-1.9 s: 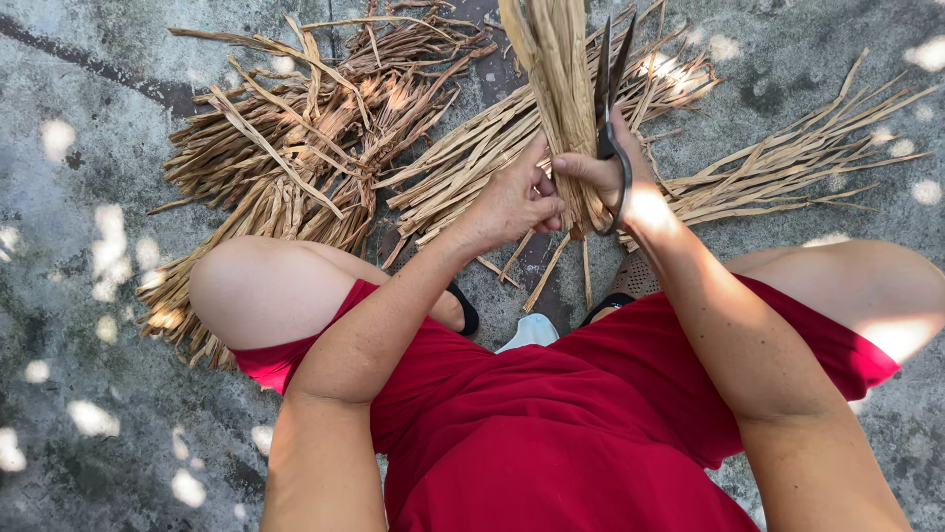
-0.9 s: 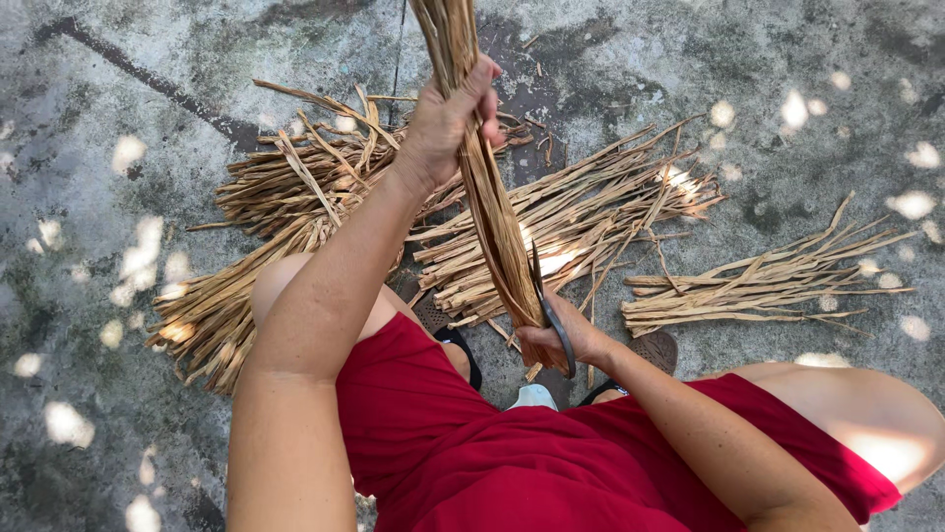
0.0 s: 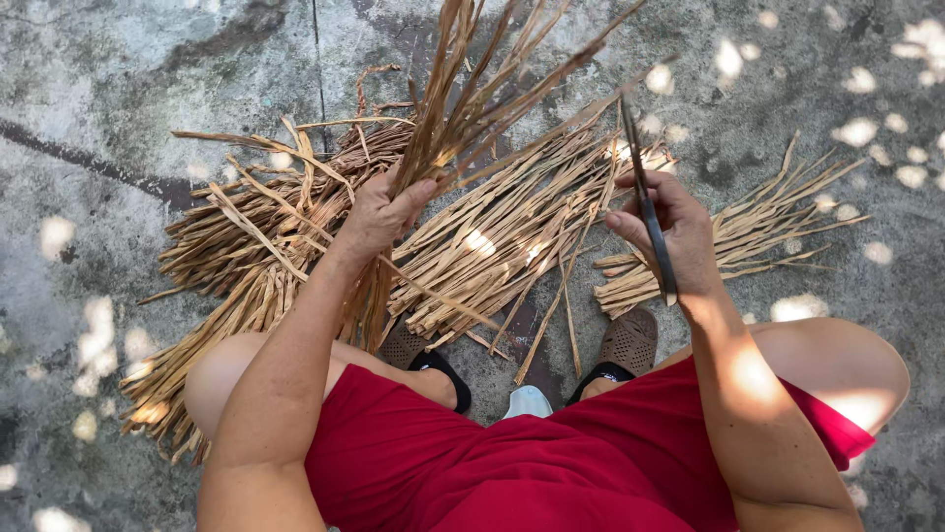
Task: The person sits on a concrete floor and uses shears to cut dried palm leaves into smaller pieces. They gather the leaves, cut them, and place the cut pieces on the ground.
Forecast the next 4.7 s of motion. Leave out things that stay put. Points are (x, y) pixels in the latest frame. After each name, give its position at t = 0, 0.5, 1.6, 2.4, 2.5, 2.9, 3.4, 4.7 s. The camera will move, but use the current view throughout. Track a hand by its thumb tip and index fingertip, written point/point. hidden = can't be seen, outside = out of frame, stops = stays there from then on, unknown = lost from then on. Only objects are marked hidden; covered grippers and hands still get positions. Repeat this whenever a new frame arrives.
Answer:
black metal shears: (647, 204) (636, 225) (640, 207) (634, 222) (612, 230) (606, 234) (663, 204) (563, 261)
bundle of dried palm leaves: (413, 166) (436, 198) (409, 194) (435, 209) (438, 217) (445, 227) (432, 214) (439, 217)
left hand: (430, 185)/(439, 180) (449, 226)/(459, 221) (423, 219)/(427, 213) (443, 232)/(449, 222) (450, 235)/(455, 219) (460, 247)/(458, 226) (447, 229)/(438, 208) (460, 227)/(448, 207)
right hand: (608, 220)/(621, 183) (600, 239)/(609, 211) (603, 215)/(611, 192) (600, 243)/(604, 209) (584, 258)/(586, 222) (577, 254)/(582, 227) (630, 212)/(636, 198) (543, 294)/(555, 255)

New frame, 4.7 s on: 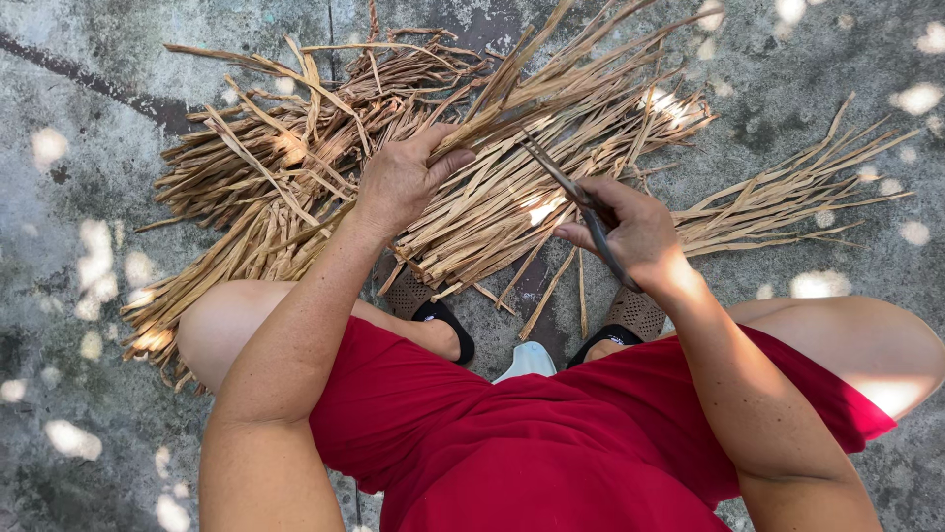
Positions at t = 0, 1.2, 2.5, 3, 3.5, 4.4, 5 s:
black metal shears: (583, 204) (625, 183) (690, 145) (710, 132) (684, 146) (688, 140) (656, 162)
bundle of dried palm leaves: (450, 145) (452, 144) (447, 159) (462, 168) (447, 163) (441, 164) (363, 136)
left hand: (473, 157)/(460, 134) (468, 161)/(462, 141) (457, 176)/(446, 142) (461, 189)/(459, 154) (448, 183)/(445, 154) (443, 177)/(442, 158) (370, 92)/(382, 82)
right hand: (558, 238)/(575, 196) (585, 194)/(606, 165) (648, 149)/(661, 128) (673, 140)/(678, 131) (651, 144)/(657, 137) (654, 148)/(657, 140) (620, 188)/(628, 137)

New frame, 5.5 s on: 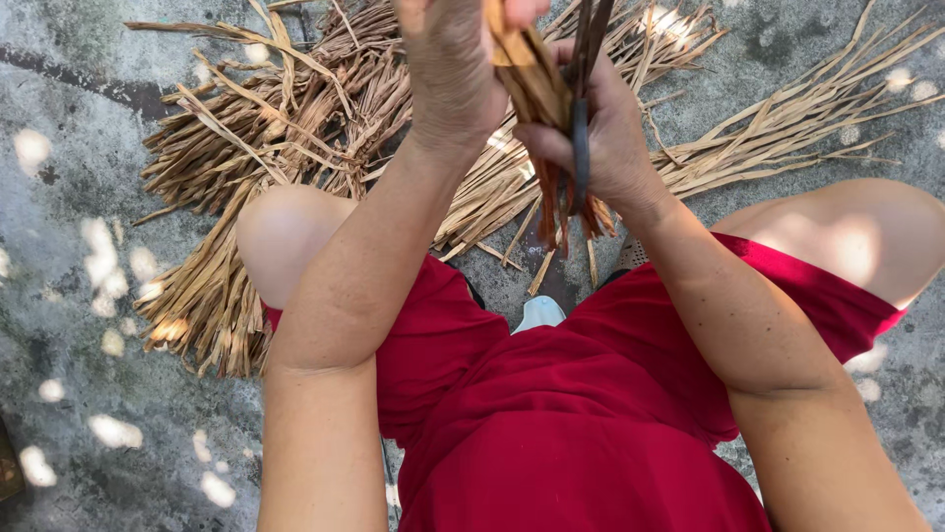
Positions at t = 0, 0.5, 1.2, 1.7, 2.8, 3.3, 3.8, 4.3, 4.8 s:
black metal shears: (580, 100) (813, 114) outside outside (916, 123) (906, 101) (872, 80) (809, 28) (684, 60)
bundle of dried palm leaves: (520, 66) (748, 128) (881, 128) (820, 146) hidden hidden hidden hidden hidden
bundle of dried palm leaves: hidden hidden hidden hidden hidden hidden (569, 112) (496, 44) (456, 45)
left hand: outside (709, 223)/(723, 145) (812, 175)/(801, 146) (731, 205)/(732, 157) (533, 208)/(548, 160) (533, 243)/(524, 183) (533, 198)/(528, 183) (492, 15)/outside (546, 58)/(541, 12)
right hand: (511, 133)/(540, 64) (849, 45)/(861, 49) outside outside outside/(938, 75) outside/(922, 30) (943, 17)/(912, 32) (787, 5)/outside (664, 54)/(633, 20)

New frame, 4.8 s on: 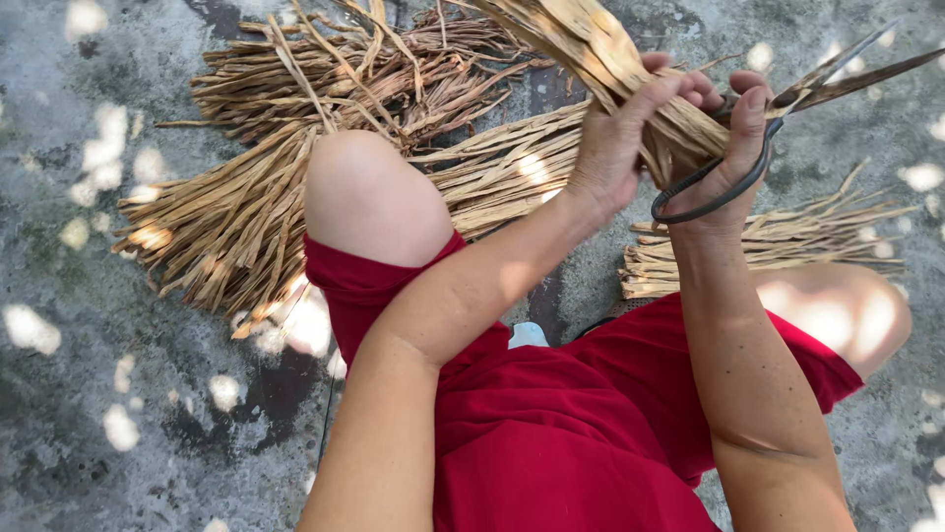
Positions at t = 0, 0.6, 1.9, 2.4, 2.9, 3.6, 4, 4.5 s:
black metal shears: (775, 115) (790, 89) (629, 177) (570, 258) (679, 165) (684, 124) (686, 115) (765, 85)
bundle of dried palm leaves: (598, 52) outside outside (515, 14) outside (574, 20) (565, 10) (580, 72)
left hand: (670, 82)/(666, 53) (647, 46)/(633, 24) (625, 0)/(619, 25) outside outside (604, 25)/(595, 71) (596, 20)/(590, 65) (588, 96)/(584, 111)
right hand: (768, 102)/(740, 79) (788, 72)/(752, 61) (592, 185)/(619, 165) (545, 274)/(563, 245) (656, 197)/(673, 160) (649, 150)/(673, 98) (646, 136)/(666, 110) (716, 105)/(731, 79)

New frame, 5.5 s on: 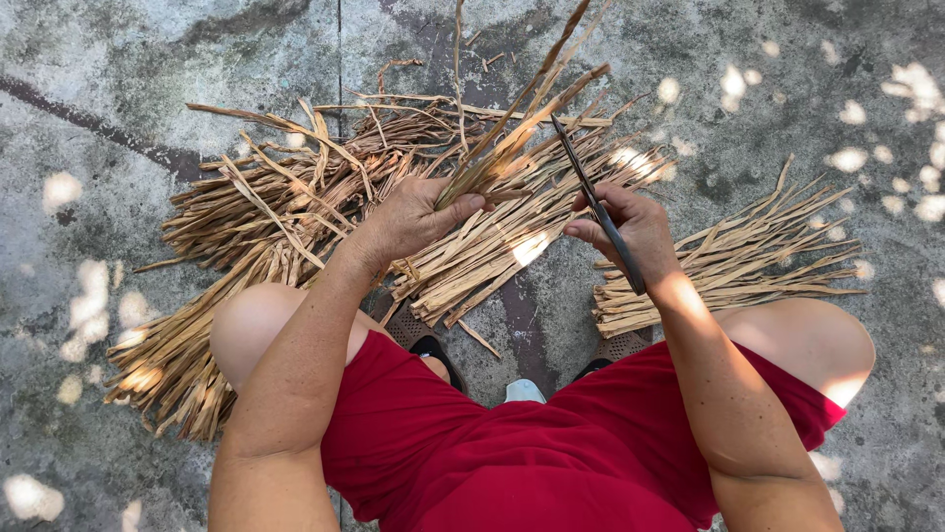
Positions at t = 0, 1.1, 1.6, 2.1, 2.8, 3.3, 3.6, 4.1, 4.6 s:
black metal shears: (598, 207) (665, 173) (628, 189) (620, 199) (632, 195) (555, 264) (537, 248) (736, 222) outside
bundle of dried palm leaves: (470, 177) (459, 196) (448, 201) (435, 205) (449, 229) (476, 197) (499, 187) (684, 234) (754, 195)
left hand: (478, 202)/(481, 208) (475, 207)/(467, 200) (471, 210)/(455, 195) (466, 215)/(461, 183) (488, 233)/(484, 210) (481, 158)/(509, 175) (492, 153)/(527, 158) (634, 317)/(635, 259) (763, 219)/(757, 188)
right hand: (567, 229)/(577, 210) (629, 190)/(637, 167) (596, 212)/(603, 186) (595, 220)/(596, 201) (603, 208)/(610, 199) (512, 299)/(524, 219) (494, 266)/(515, 217) (727, 187)/(723, 180) outside

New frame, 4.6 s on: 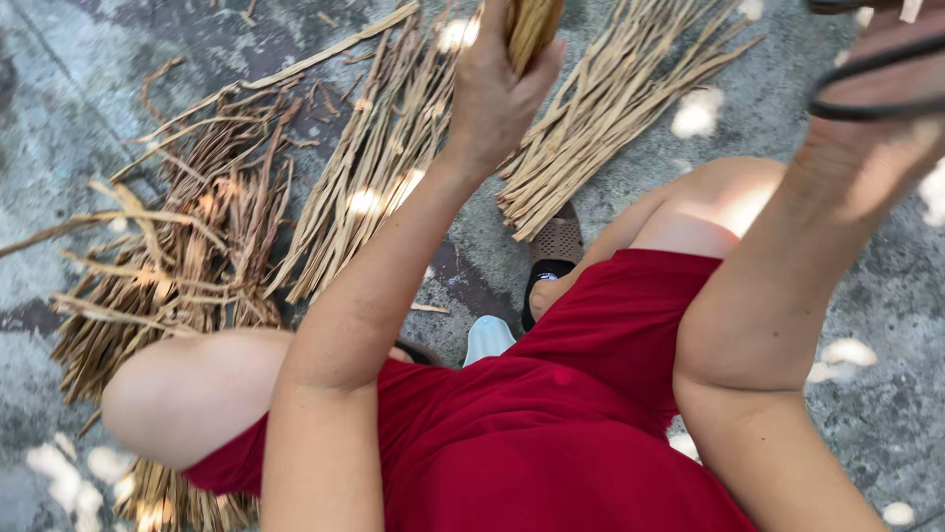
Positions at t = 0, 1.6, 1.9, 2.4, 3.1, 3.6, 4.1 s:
black metal shears: (879, 52) hidden (670, 23) (614, 8) outside (499, 81) (399, 150)
bundle of dried palm leaves: hidden hidden hidden (386, 157) (353, 172) (311, 196) (352, 170)
left hand: (555, 55)/(532, 18) (400, 265)/(364, 242) (375, 264)/(359, 243) (378, 248)/(360, 235) (385, 237)/(380, 218) (347, 213)/(343, 188) (392, 206)/(371, 166)

